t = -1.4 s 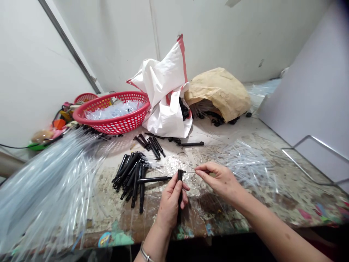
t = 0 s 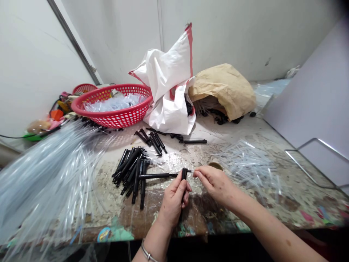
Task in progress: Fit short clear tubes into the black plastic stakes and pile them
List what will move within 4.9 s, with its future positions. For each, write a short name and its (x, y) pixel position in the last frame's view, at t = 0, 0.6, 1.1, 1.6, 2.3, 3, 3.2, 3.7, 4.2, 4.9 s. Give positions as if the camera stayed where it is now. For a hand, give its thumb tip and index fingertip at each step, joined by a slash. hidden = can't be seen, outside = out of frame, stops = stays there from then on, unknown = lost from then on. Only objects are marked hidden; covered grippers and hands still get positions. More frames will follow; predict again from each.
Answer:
black plastic stake: (183, 194) (179, 190) (128, 170) (120, 182) stops
black plastic stake: (162, 143) (162, 143) (158, 143) (160, 165) (182, 188) (183, 190) (184, 191) (181, 193) stops
short clear tube: hidden hidden hidden hidden hidden (219, 164) (217, 168) (197, 168) (192, 170) (190, 173)
left hand: (185, 181)/(187, 172) (183, 182)/(182, 169) (128, 157)/(128, 150) (159, 157)/(160, 151) (186, 178)/(183, 172) (187, 179)/(184, 169) (188, 180)/(184, 168) (185, 180)/(186, 172) stops
right hand: (197, 173)/(195, 181) (193, 169)/(193, 179) (158, 146)/(160, 145) (166, 178)/(163, 180) (213, 142)/(208, 141) (223, 163)/(221, 166) (222, 166)/(221, 170) (204, 169)/(201, 171) (197, 171)/(194, 175) (191, 173)/(191, 182)

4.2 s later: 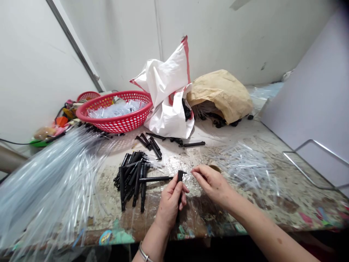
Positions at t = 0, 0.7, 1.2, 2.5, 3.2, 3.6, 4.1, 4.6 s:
black plastic stake: (179, 195) (178, 196) (122, 181) hidden hidden hidden hidden hidden
black plastic stake: (156, 179) (156, 179) (155, 181) (149, 185) stops
black plastic stake: hidden hidden hidden (190, 184) (186, 200) (184, 203) stops
short clear tube: (190, 172) (188, 176) (133, 161) hidden hidden hidden hidden hidden
short clear tube: hidden hidden hidden hidden hidden (225, 152) (214, 171) (198, 179)
left hand: (182, 183)/(184, 177) (184, 183)/(187, 176) (125, 171)/(122, 163) (191, 190)/(194, 172) (191, 185)/(192, 186) (188, 186)/(189, 178) (187, 186)/(186, 175) (188, 187)/(185, 177)
right hand: (195, 173)/(192, 177) (189, 176)/(190, 184) (169, 187)/(164, 179) (195, 186)/(190, 186) (221, 155)/(219, 159) (227, 152)/(224, 152) (221, 169)/(219, 175) (206, 181)/(203, 183)

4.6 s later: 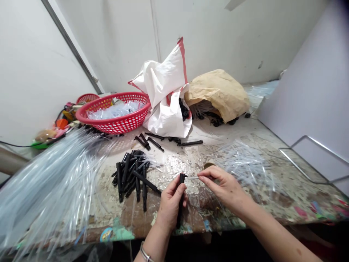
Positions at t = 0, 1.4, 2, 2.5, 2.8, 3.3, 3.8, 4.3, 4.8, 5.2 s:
black plastic stake: (180, 200) (181, 199) (124, 174) hidden hidden hidden hidden hidden hidden hidden
black plastic stake: (156, 144) (156, 144) (154, 145) (152, 153) (171, 181) (181, 193) (183, 196) (183, 195) (178, 196) (179, 196)
short clear tube: (194, 177) (189, 179) (135, 155) hidden hidden hidden hidden hidden hidden hidden
short clear tube: hidden hidden hidden hidden hidden (211, 147) (210, 164) (205, 169) (191, 173) (191, 174)
left hand: (185, 185)/(183, 176) (186, 187)/(186, 176) (124, 161)/(119, 155) (142, 164)/(137, 154) (176, 173)/(177, 170) (184, 183)/(185, 175) (190, 187)/(183, 172) (187, 185)/(186, 174) (179, 182)/(185, 184) (181, 184)/(187, 186)
right hand: (202, 178)/(199, 180) (191, 180)/(191, 188) (157, 150)/(157, 149) (160, 161)/(159, 164) (192, 178)/(190, 189) (213, 151)/(211, 153) (214, 162)/(211, 163) (208, 168)/(207, 171) (199, 174)/(196, 176) (195, 176)/(192, 179)

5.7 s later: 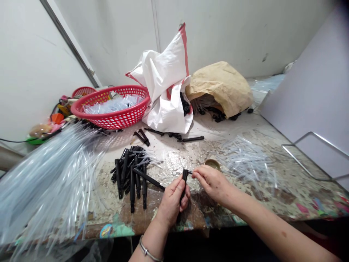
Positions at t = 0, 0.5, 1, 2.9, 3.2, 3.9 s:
black plastic stake: (182, 194) (164, 184) (121, 171) hidden hidden hidden
short clear tube: (193, 173) (180, 164) (133, 153) hidden hidden hidden
left hand: (185, 180)/(189, 187) (165, 177)/(168, 169) (120, 158)/(118, 152) unknown
right hand: (195, 173)/(194, 180) (191, 171)/(186, 169) (168, 166)/(168, 170) (137, 134)/(140, 132) (157, 135)/(155, 135) (174, 179)/(173, 180)

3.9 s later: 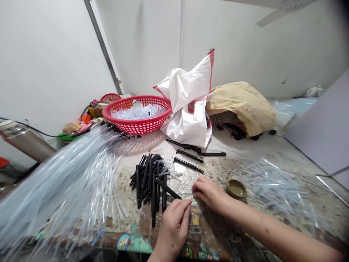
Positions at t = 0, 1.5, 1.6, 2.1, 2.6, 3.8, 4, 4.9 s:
black plastic stake: (189, 165) (199, 214) (199, 215) (201, 216) (201, 217) (171, 196) (166, 193) hidden
short clear tube: hidden (244, 185) (241, 186) (231, 194) (229, 194) (226, 201) (186, 176) hidden
left hand: (187, 211)/(194, 202) (217, 205)/(212, 193) stops
right hand: (195, 195)/(194, 195) (250, 187)/(247, 191) (247, 186)/(245, 191) (242, 195)/(236, 197) (237, 197)/(233, 199) (231, 203)/(223, 200) (241, 219)/(230, 203) unknown

